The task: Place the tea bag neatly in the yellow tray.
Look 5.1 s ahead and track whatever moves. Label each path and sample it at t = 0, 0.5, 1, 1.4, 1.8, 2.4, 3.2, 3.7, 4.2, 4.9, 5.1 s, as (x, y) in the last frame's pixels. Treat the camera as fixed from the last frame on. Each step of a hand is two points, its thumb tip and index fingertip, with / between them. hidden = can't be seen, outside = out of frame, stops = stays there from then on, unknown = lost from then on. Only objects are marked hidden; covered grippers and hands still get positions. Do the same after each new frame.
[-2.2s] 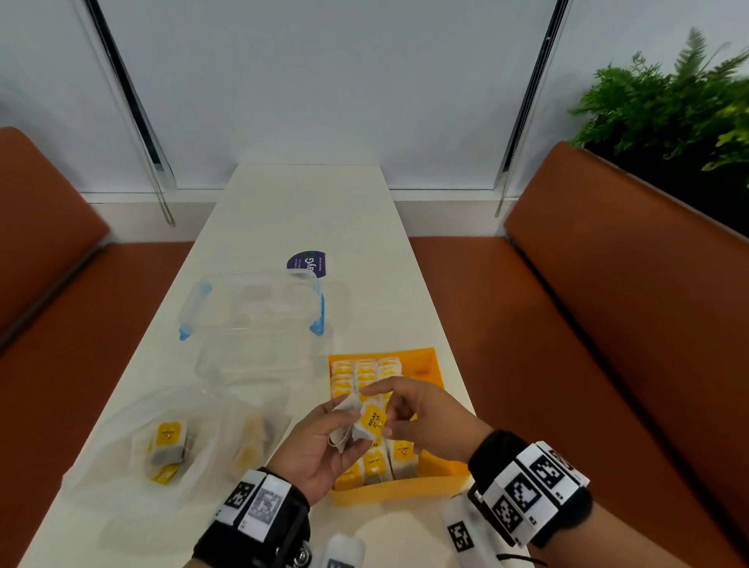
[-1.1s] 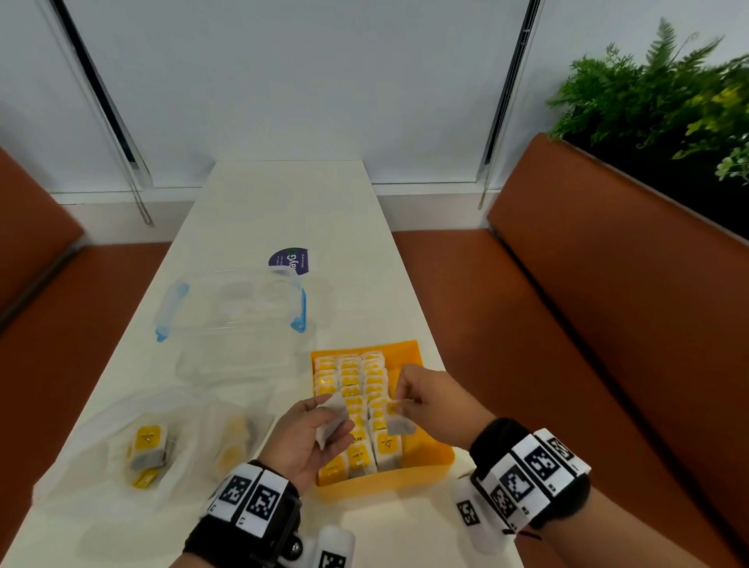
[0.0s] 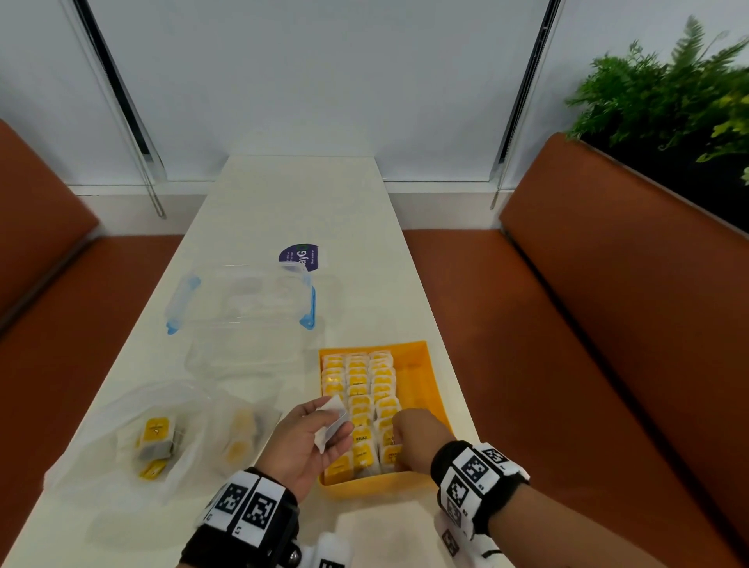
tea bag with yellow tag: (330, 423) (334, 425) (362, 404) (376, 384) (361, 383) (402, 361) hidden hidden hidden (402, 355) (402, 355)
tea bag with yellow tag: hidden hidden hidden hidden hidden (344, 393) (374, 398) (386, 367) (381, 376) (374, 373) (371, 374)
left hand: (341, 410)/(337, 399) (345, 411)/(340, 400) (355, 372)/(379, 382) (370, 373)/(377, 368) (363, 375)/(369, 378) (357, 385)/(363, 378) (374, 391)/(373, 387) (373, 364)/(375, 367) (370, 373)/(367, 376) (379, 375)/(366, 379) (376, 380)/(365, 378)
right hand: (408, 446)/(406, 450) (398, 429)/(391, 395) (372, 385)/(382, 377) (387, 384)/(393, 363) (369, 405)/(366, 391) (410, 347)/(408, 352) (388, 364)/(391, 352) (393, 364)/(390, 354) (394, 366)/(395, 358) (396, 375)/(402, 371) (398, 369)/(408, 369)

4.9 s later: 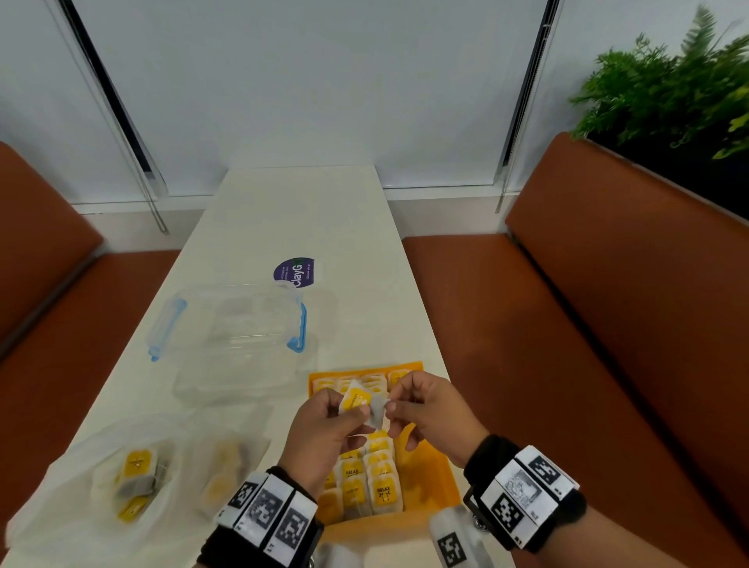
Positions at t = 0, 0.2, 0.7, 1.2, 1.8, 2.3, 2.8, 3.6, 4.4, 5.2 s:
translucent white plastic bag: (135, 480) (135, 480) (135, 480) (135, 480) (135, 480) (135, 480) (145, 493) (155, 474) (171, 469) (149, 471)
tea bag with yellow tag: (362, 403) (359, 404) (378, 417) (409, 397) (399, 392) stops
bunch of tea bags: (138, 475) (138, 475) (138, 475) (138, 475) (138, 475) (138, 475) (138, 475) hidden hidden (92, 478)
left hand: (366, 406)/(352, 412) (363, 411)/(351, 410) (388, 430)/(377, 414) (351, 433)/(349, 418) (382, 455)/(385, 436) (303, 427)/(312, 414) (98, 470)/(45, 445) (54, 517)/(50, 492) (53, 497)/(79, 460) (64, 497)/(68, 457)
right hand: (385, 405)/(390, 402) (387, 399)/(398, 399) (371, 415)/(362, 389) (422, 377)/(415, 388) (412, 362)/(405, 370) (416, 373)/(405, 378) (161, 456)/(148, 459) (106, 518)/(123, 501) (131, 511)/(139, 494) (79, 496)/(90, 451)

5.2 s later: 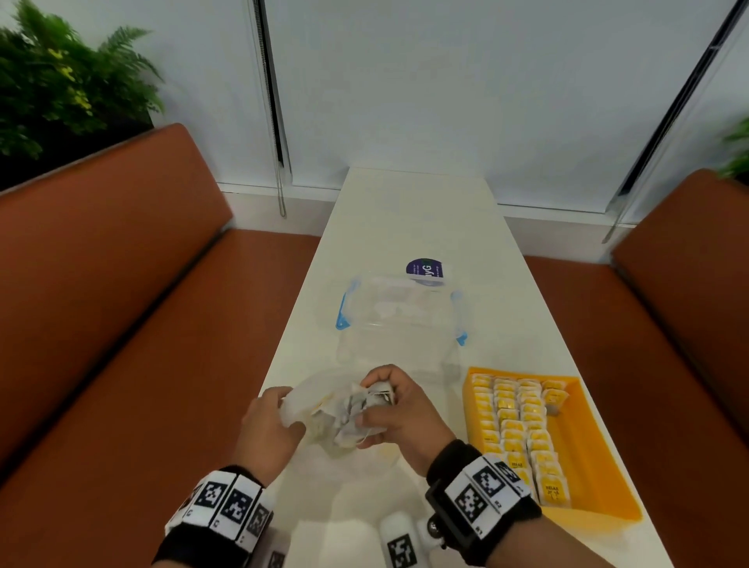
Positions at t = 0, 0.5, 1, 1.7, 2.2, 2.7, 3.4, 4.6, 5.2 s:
bunch of tea bags: (360, 413) (401, 390) (467, 406) (529, 418) (562, 424) (566, 430) (559, 419) (527, 417) (530, 420)
tea bag with yellow tag: hidden hidden hidden (525, 396) (536, 387) (546, 378) (563, 382) (558, 406) (588, 409)
left hand: (295, 425)/(292, 393) (422, 378)/(415, 353) (502, 430)/(493, 400) (560, 451)/(547, 420) (588, 441)/(570, 411) (601, 427)/(581, 412) (591, 385)/(580, 392) (542, 403)/(542, 401) (541, 400)/(545, 400)
right hand: (355, 425)/(359, 392) (391, 414)/(387, 366) (473, 377)/(476, 344) (511, 403)/(547, 409) (536, 394)/(562, 398) (548, 360)/(564, 368) (561, 372)/(575, 371) (576, 380)/(568, 387) (571, 381)/(575, 377)

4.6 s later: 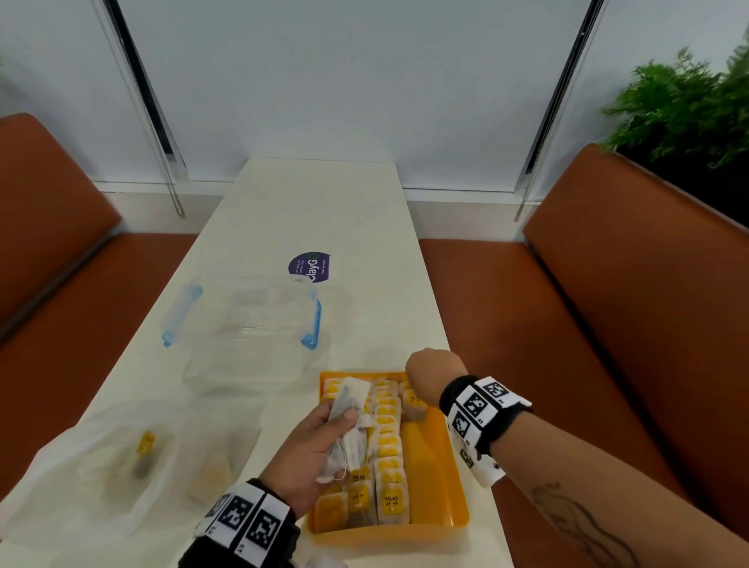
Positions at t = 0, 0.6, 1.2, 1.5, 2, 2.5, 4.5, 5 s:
bunch of tea bags: (346, 429) (351, 432) (358, 441) (351, 448) (341, 455) (356, 461) (347, 470) (341, 468)
tea bag with yellow tag: hidden hidden (385, 427) (414, 400) (417, 418) (416, 413) (413, 425) (412, 430)
left hand: (359, 412)/(367, 408) (363, 408)/(368, 406) (368, 414)/(372, 411) (355, 420)/(363, 419) (346, 426)/(356, 418) (364, 430)/(373, 428) (377, 455)/(371, 435) (354, 448)/(361, 432)
right hand: (429, 374)/(425, 381) (403, 380)/(397, 377) (390, 433)/(401, 436) (419, 384)/(417, 389) (425, 394)/(417, 399) (420, 386)/(411, 377) (423, 423)/(422, 393) (418, 411)/(434, 356)

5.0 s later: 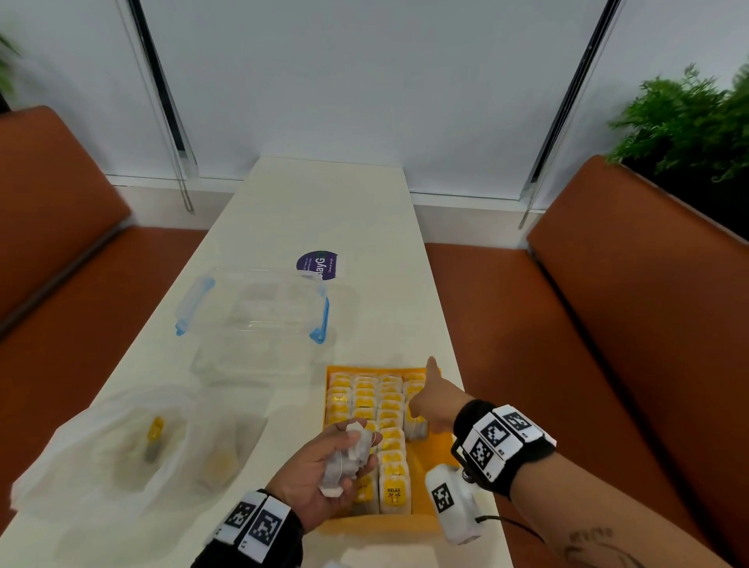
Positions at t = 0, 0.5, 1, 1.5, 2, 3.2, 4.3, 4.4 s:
bunch of tea bags: (348, 457) (358, 444) (364, 452) (358, 457) (356, 461) (362, 456) (379, 459) hidden
tea bag with yellow tag: hidden hidden (380, 431) (388, 414) (436, 433) (419, 431) stops
tea bag with yellow tag: hidden hidden hidden hidden hidden hidden (392, 423) (411, 397)
left hand: (360, 438)/(367, 423) (364, 409)/(386, 412) (368, 416)/(390, 422) (365, 410)/(387, 425) (374, 432)/(380, 424) (372, 458)/(381, 422) (394, 426)/(409, 436) (386, 430)/(396, 430)
right hand: (422, 407)/(438, 354) (393, 427)/(370, 384) (390, 433)/(377, 415) (402, 395)/(409, 401) (442, 403)/(443, 412) (427, 394)/(421, 398) (403, 404)/(404, 412) (420, 386)/(414, 391)

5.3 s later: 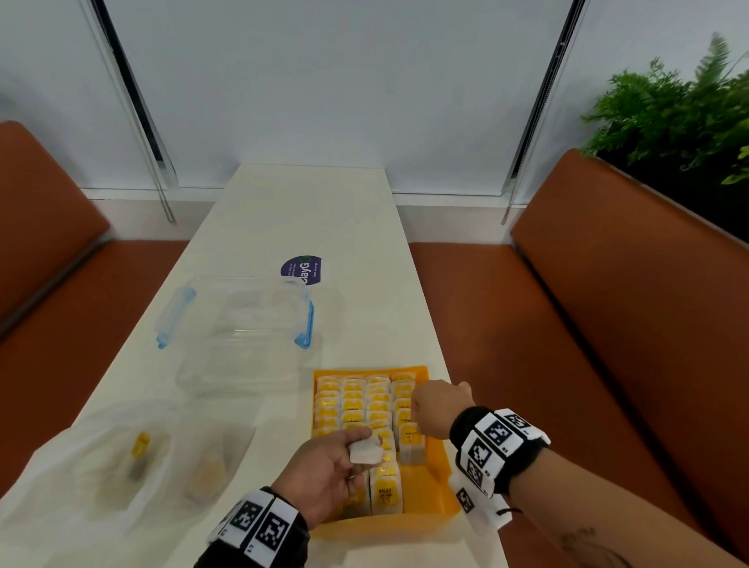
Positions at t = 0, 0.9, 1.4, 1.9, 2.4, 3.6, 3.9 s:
translucent white plastic bag: (128, 468) (128, 468) (128, 468) (128, 468) (128, 468) (128, 468) (89, 477)
tea bag with yellow tag: (366, 450) (398, 434) (395, 428) (418, 445) (411, 452) (372, 449) (372, 449)
left hand: (351, 471)/(377, 439) (379, 428)/(380, 436) (392, 434)/(389, 435) (378, 449)/(377, 425) (366, 449)/(367, 430) (59, 468)/(3, 425) (39, 501)/(32, 497)
right hand: (427, 410)/(420, 414) (397, 445)/(399, 411) (402, 411)/(410, 415) (426, 430)/(421, 423) (419, 426)/(418, 419) (203, 458)/(189, 459) (141, 501)/(136, 502)

